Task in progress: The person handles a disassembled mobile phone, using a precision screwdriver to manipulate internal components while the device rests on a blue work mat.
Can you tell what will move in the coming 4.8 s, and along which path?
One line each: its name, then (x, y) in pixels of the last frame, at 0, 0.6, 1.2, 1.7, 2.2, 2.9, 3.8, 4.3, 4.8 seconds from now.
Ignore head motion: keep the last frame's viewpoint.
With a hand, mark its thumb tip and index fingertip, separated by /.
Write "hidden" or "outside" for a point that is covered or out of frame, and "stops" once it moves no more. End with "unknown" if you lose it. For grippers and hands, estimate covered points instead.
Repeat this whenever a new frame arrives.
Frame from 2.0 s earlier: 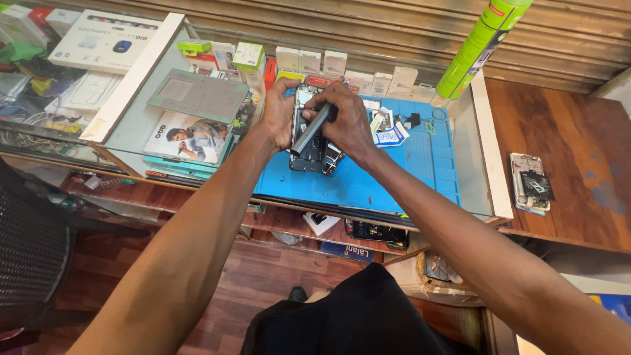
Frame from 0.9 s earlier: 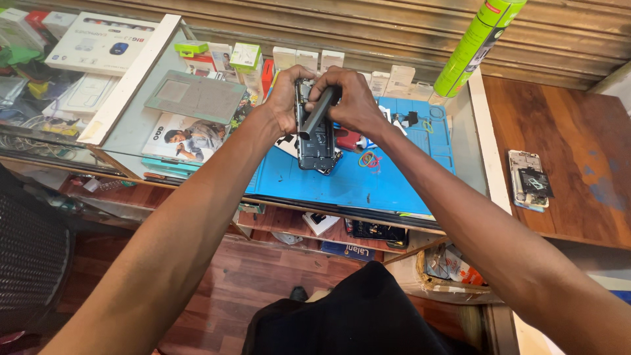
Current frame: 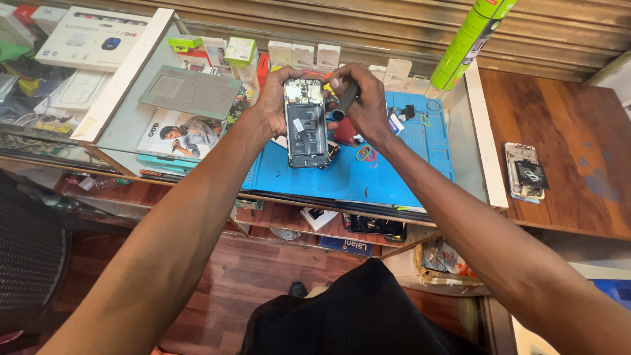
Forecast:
opened phone frame with black battery bay: (306, 123) (302, 129) (301, 127) (296, 111) (297, 102) (303, 132) (294, 139) stops
gray pen-shaped precision screwdriver: (346, 100) (328, 118) (375, 97) (345, 111) (367, 102) (372, 92) (375, 79) (376, 76) (365, 74)
small phone motherboard with metal shields: (303, 92) (302, 97) (298, 97) (278, 83) (266, 87) (281, 151) (288, 165) stops
left hand: (300, 71)/(327, 79) (288, 54)/(329, 87) (274, 60)/(321, 86) (260, 64)/(292, 65) (230, 61)/(272, 57) (304, 87)/(332, 115) (289, 83)/(312, 102) (288, 82)/(312, 100) (284, 82)/(310, 101)
right hand: (331, 80)/(331, 82) (315, 106)/(315, 87) (349, 71)/(330, 79) (321, 91)/(321, 91) (330, 104)/(323, 102) (338, 99)/(334, 84) (362, 84)/(365, 70) (364, 78)/(365, 70) (349, 83)/(354, 73)

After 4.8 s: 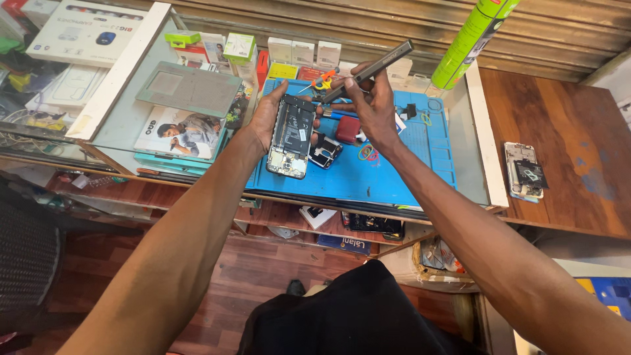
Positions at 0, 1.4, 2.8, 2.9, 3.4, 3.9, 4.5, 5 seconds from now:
opened phone frame with black battery bay: (292, 136) (295, 137) (292, 139) (291, 139) (292, 139) (291, 140) (283, 144) (276, 154)
gray pen-shaped precision screwdriver: (366, 72) (365, 77) (362, 80) (362, 81) (362, 81) (359, 83) (353, 89) (350, 89)
small phone motherboard with metal shields: (287, 164) (291, 164) (287, 167) (286, 167) (287, 167) (287, 169) (270, 166) (267, 167)
left hand: (283, 79)/(309, 99) (288, 78)/(316, 100) (285, 80)/(312, 103) (285, 80)/(311, 104) (286, 81)/(310, 104) (286, 82)/(308, 106) (303, 91)/(306, 119) (314, 101)/(305, 123)
right hand: (350, 81)/(355, 70) (347, 83)/(352, 76) (344, 86)/(349, 79) (344, 88)/(348, 80) (344, 89)/(349, 81) (341, 90)/(345, 83) (336, 98)/(340, 90) (333, 96)/(338, 89)

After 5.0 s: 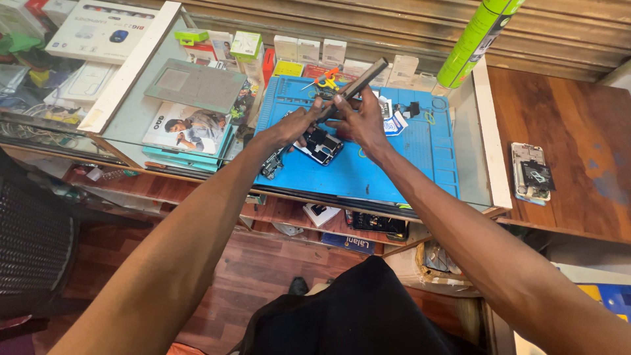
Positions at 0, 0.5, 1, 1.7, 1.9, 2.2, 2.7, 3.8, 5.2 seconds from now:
opened phone frame with black battery bay: (280, 154) (279, 153) (286, 141) (290, 142) (292, 142) (286, 138) (283, 113) (303, 112) (297, 123)
gray pen-shaped precision screwdriver: (353, 90) (348, 87) (346, 88) (321, 99) (319, 100) (320, 108) (340, 110) (366, 89) (339, 93)
small phone motherboard with metal shields: (270, 167) (270, 165) (278, 167) (286, 170) (288, 170) (287, 164) (308, 126) (331, 106) (298, 103)
left hand: (318, 102)/(309, 123) (312, 96)/(326, 98) (280, 78)/(312, 112) (279, 79)/(323, 114) (279, 78)/(322, 114) (267, 79)/(305, 111) (242, 89)/(270, 79) (268, 97)/(290, 98) (295, 103)/(302, 104)
right hand: (336, 97)/(342, 90) (335, 92)/(338, 84) (333, 91)/(332, 87) (318, 120)/(323, 118) (320, 119)/(325, 117) (322, 125)/(330, 126) (323, 109)/(324, 122) (347, 91)/(348, 97) (313, 117)/(321, 109)

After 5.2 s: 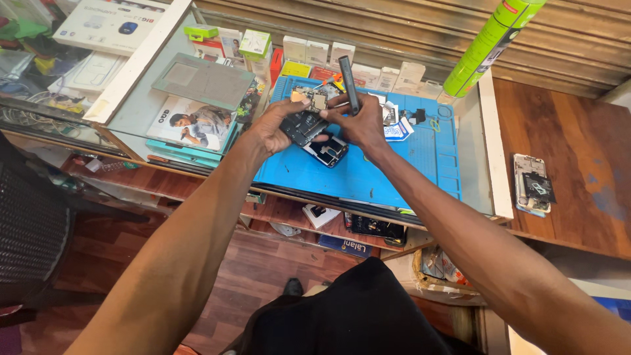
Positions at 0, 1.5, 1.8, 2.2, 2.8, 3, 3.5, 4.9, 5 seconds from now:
opened phone frame with black battery bay: (308, 120) (313, 112) (316, 118) (296, 99) (308, 101) (306, 101) (290, 114) (301, 133) (301, 133)
gray pen-shaped precision screwdriver: (351, 93) (360, 89) (348, 89) (366, 99) (356, 108) (371, 99) (377, 90) (369, 80) (368, 80)
small phone motherboard with metal shields: (311, 100) (304, 95) (307, 98) (331, 110) (333, 145) stops
left hand: (307, 100)/(313, 101) (309, 94)/(313, 96) (319, 101)/(320, 102) (277, 86)/(290, 82) (299, 115)/(306, 83) (289, 96)/(287, 87) (286, 88)/(300, 71) (280, 80)/(318, 93) (280, 81)/(318, 93)
right hand: (324, 115)/(332, 108) (338, 102)/(344, 94) (322, 108)/(326, 99) (351, 110)/(354, 120) (346, 115)/(348, 118) (370, 99)/(361, 91) (378, 87)/(373, 78) (351, 82)/(365, 74) (350, 82)/(364, 72)

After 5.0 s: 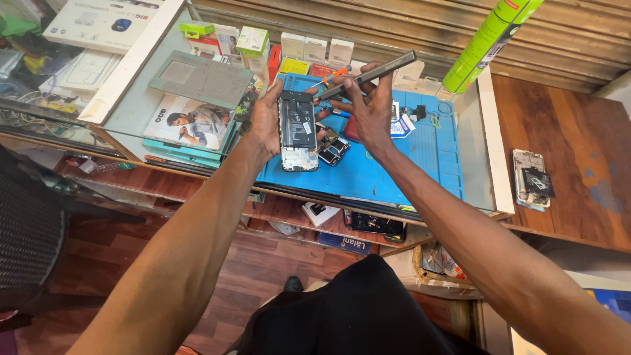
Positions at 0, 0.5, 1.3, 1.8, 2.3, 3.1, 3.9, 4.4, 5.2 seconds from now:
gray pen-shaped precision screwdriver: (367, 76) (363, 77) (363, 80) (363, 81) (364, 82) (363, 84) (362, 89) (361, 85) (362, 82)
left hand: (277, 78)/(316, 90) (286, 77)/(323, 96) (283, 78)/(322, 100) (283, 78)/(322, 99) (283, 79)/(321, 101) (283, 79)/(323, 102) (283, 86)/(318, 116) (283, 87)/(310, 108) (289, 85)/(322, 106)
right hand: (349, 79)/(363, 69) (344, 83)/(357, 72) (343, 86)/(356, 74) (344, 86)/(357, 75) (344, 87)/(358, 74) (345, 89)/(357, 78) (344, 95)/(359, 82) (344, 88)/(355, 80) (342, 86)/(355, 74)

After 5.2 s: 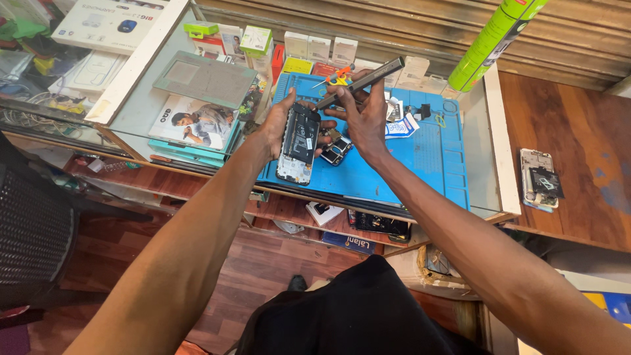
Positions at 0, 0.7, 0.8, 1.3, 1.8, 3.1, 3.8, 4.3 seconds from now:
opened phone frame with black battery bay: (299, 143) (301, 140) (301, 142) (301, 142) (301, 141) (296, 138) (286, 147) (285, 147)
left hand: (289, 87)/(322, 108) (294, 82)/(330, 108) (295, 82)/(330, 108) (296, 82)/(330, 110) (297, 84)/(330, 110) (298, 82)/(316, 107) (332, 127)/(314, 120) (330, 124)/(313, 120)
right hand: (340, 88)/(353, 76) (343, 86)/(356, 76) (343, 87)/(355, 75) (343, 87)/(356, 76) (344, 86)/(356, 74) (351, 88)/(364, 79) (351, 90)/(364, 82) (354, 92)/(366, 86)

